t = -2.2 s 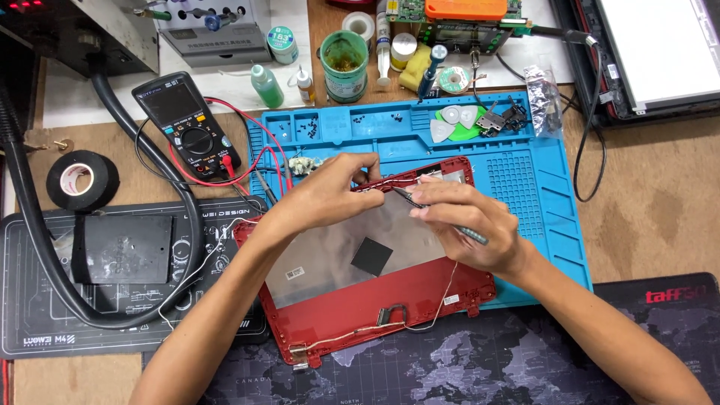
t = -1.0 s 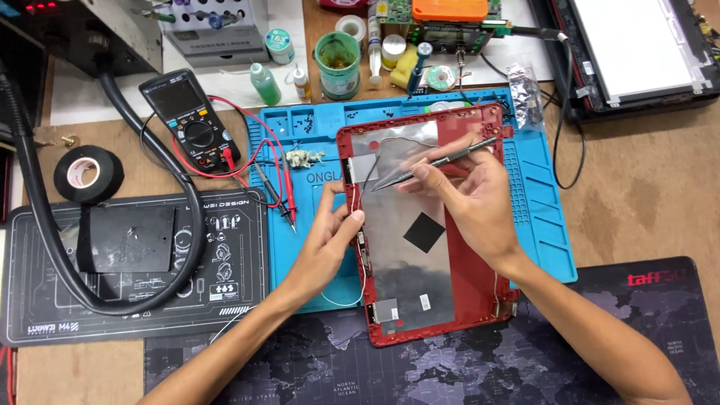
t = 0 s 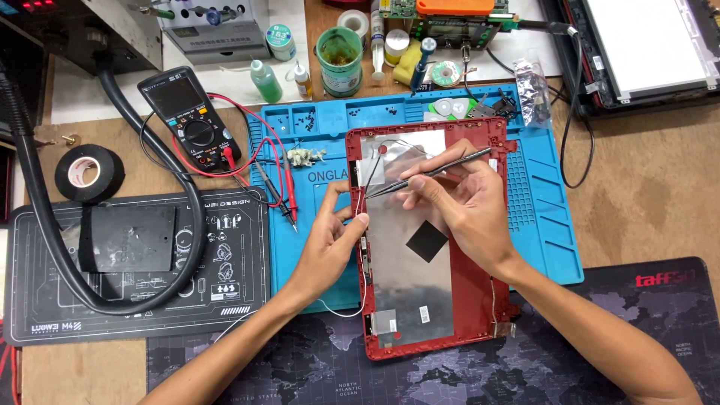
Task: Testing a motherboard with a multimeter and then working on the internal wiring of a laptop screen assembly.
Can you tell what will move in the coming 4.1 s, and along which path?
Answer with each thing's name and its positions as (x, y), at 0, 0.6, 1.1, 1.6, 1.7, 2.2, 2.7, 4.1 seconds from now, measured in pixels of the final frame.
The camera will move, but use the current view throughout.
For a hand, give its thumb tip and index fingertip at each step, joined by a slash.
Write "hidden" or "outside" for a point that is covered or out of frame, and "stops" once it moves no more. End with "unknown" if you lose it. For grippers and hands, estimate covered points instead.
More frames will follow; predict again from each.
red laptop screen back cover: (431, 239) (430, 240) (430, 241) (430, 244) (428, 246) (423, 251) (425, 251) (351, 269)
metal tweezers: (430, 173) (433, 170) (431, 169) (424, 177) (428, 175) (417, 184) (429, 175) (493, 131)
left hand: (367, 213)/(364, 198) (367, 215)/(362, 201) (367, 215)/(361, 203) (365, 214)/(361, 204) (365, 215)/(361, 199) (364, 209)/(363, 182) (362, 207)/(364, 183) (360, 183)/(386, 160)
right hand: (414, 178)/(417, 178) (416, 173)/(422, 173) (415, 172)/(421, 168) (406, 183)/(411, 181) (411, 180)/(421, 177) (401, 184)/(408, 178) (413, 173)/(422, 167) (480, 152)/(459, 159)

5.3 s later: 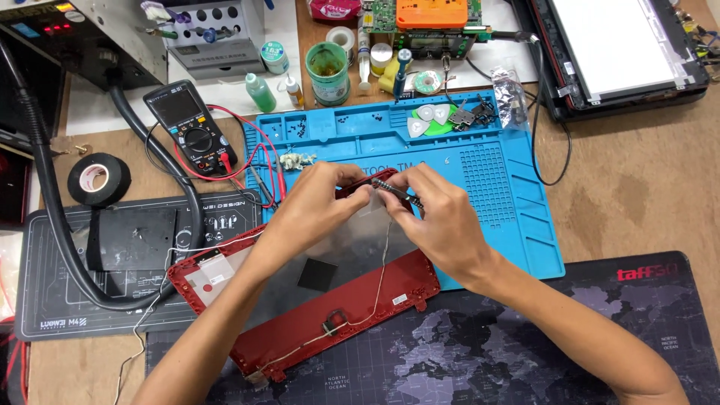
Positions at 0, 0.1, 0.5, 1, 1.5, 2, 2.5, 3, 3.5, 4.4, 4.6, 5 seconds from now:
red laptop screen back cover: (309, 273) (310, 273) (311, 272) (313, 273) (311, 271) (310, 270) (407, 263) (416, 292) (409, 289) (413, 291) stops
metal tweezers: (398, 194) (396, 194) (413, 190) (421, 184) (433, 146) (447, 164) (448, 140) (431, 184) (427, 191) (426, 210) (423, 206) (405, 230)
left hand: (372, 186)/(374, 197) (371, 186)/(374, 196) (375, 187)/(378, 196) (380, 189)/(381, 194) (375, 179)/(370, 191) (366, 174)/(360, 190) (356, 166)/(353, 172) (354, 214)/(364, 205) (353, 220)/(364, 211) (349, 216)/(367, 207) (346, 213)/(366, 209) (339, 215)/(356, 214)
right hand: (385, 192)/(387, 191) (385, 194)/(386, 192) (393, 187)/(394, 184) (401, 176)/(397, 170) (423, 162)/(410, 124) (420, 172)/(432, 160) (431, 147)/(444, 136) (413, 196)/(426, 181) (412, 202)/(424, 188) (403, 222)/(407, 207) (398, 218)/(403, 204) (374, 229)/(382, 223)

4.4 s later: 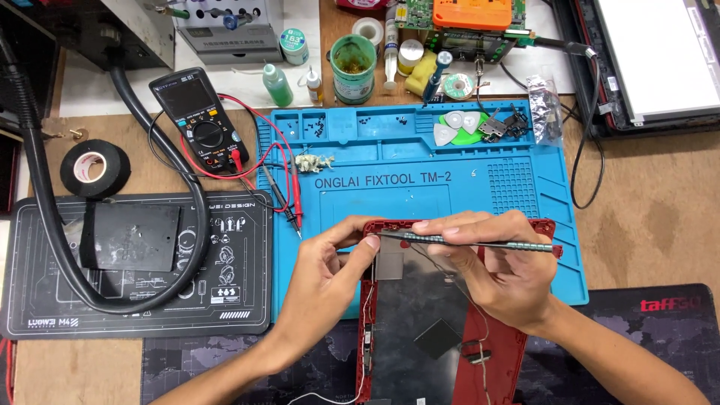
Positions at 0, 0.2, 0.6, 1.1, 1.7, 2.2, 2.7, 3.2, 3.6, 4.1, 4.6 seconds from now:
red laptop screen back cover: (444, 326) (444, 324) (441, 325) (435, 325) (434, 325) (434, 325) (456, 226) (459, 214) (470, 209) (464, 189) (446, 207)
metal tweezers: (467, 241) (463, 236) (441, 260) (440, 255) (433, 256) (426, 265) (467, 202) (431, 223) (428, 230) (422, 220) (413, 220)
left hand: (376, 237)/(395, 227) (373, 233)/(393, 228) (362, 233)/(380, 232) (358, 231)/(375, 234) (362, 232)/(380, 221) (365, 225)/(373, 226) (335, 202)/(339, 203) (348, 244)/(367, 201) (349, 244)/(363, 199) (348, 240)/(358, 192) (337, 257)/(350, 205)
right hand: (437, 250)/(446, 237) (432, 244)/(442, 232) (405, 256)/(417, 252) (414, 253)/(427, 247) (407, 250)/(415, 247) (399, 255)/(400, 257) (442, 212)/(459, 197) (412, 230)/(423, 220) (419, 232)/(424, 229) (415, 219)/(425, 219) (404, 220)/(416, 210)

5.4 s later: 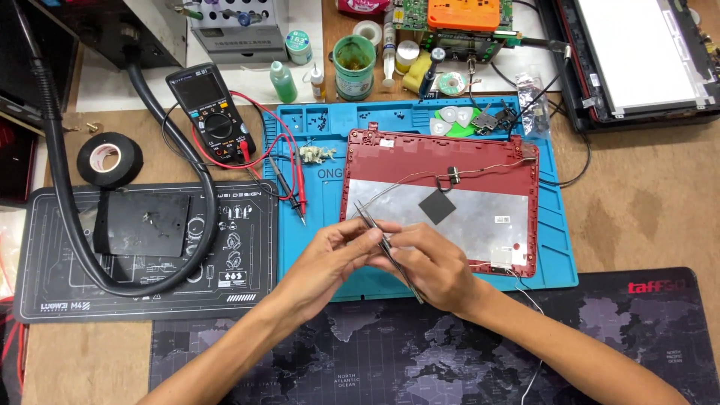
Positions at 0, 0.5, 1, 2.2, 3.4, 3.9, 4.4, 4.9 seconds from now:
metal tweezers: (387, 250) (299, 174) (204, 126) (183, 121) (361, 222) (367, 221) stops
green-handled craft knife: (189, 13) (189, 13) (248, 84) (196, 10) (444, 245) (426, 259) stops
left hand: (383, 232)/(400, 229) (288, 138)/(313, 140) (175, 90)/(203, 88) (149, 84)/(176, 74) (362, 195)/(362, 206) (366, 202)/(361, 211) (367, 200)/(365, 210) (369, 205)/(369, 212)
right hand: (376, 253)/(384, 253) (331, 144)/(330, 141) (194, 61)/(170, 41) (172, 39)/(158, 9) (406, 226)/(414, 215) (392, 240)/(399, 226) (392, 232)/(400, 222) (389, 231)/(403, 227)

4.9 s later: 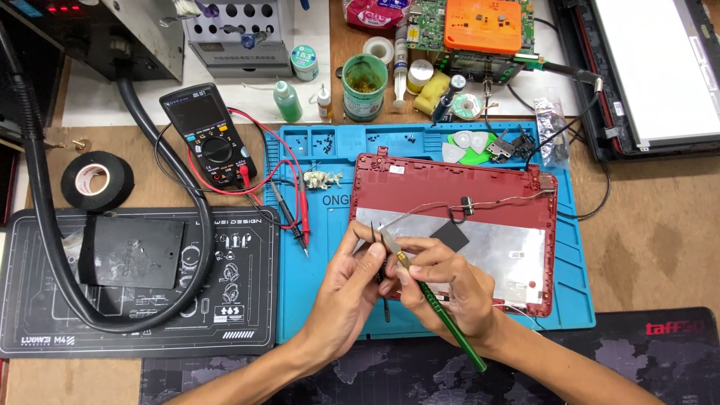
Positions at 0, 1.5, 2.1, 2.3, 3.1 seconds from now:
metal tweezers: (380, 270) (380, 279) (382, 279) (376, 265) (364, 262)
green-handled craft knife: (435, 304) (444, 299) (447, 295) (453, 297) (433, 306)
right hand: (401, 278)/(418, 277) (408, 277)/(423, 274) (410, 267)/(423, 265) (415, 263)/(433, 262) (396, 276)/(410, 272)

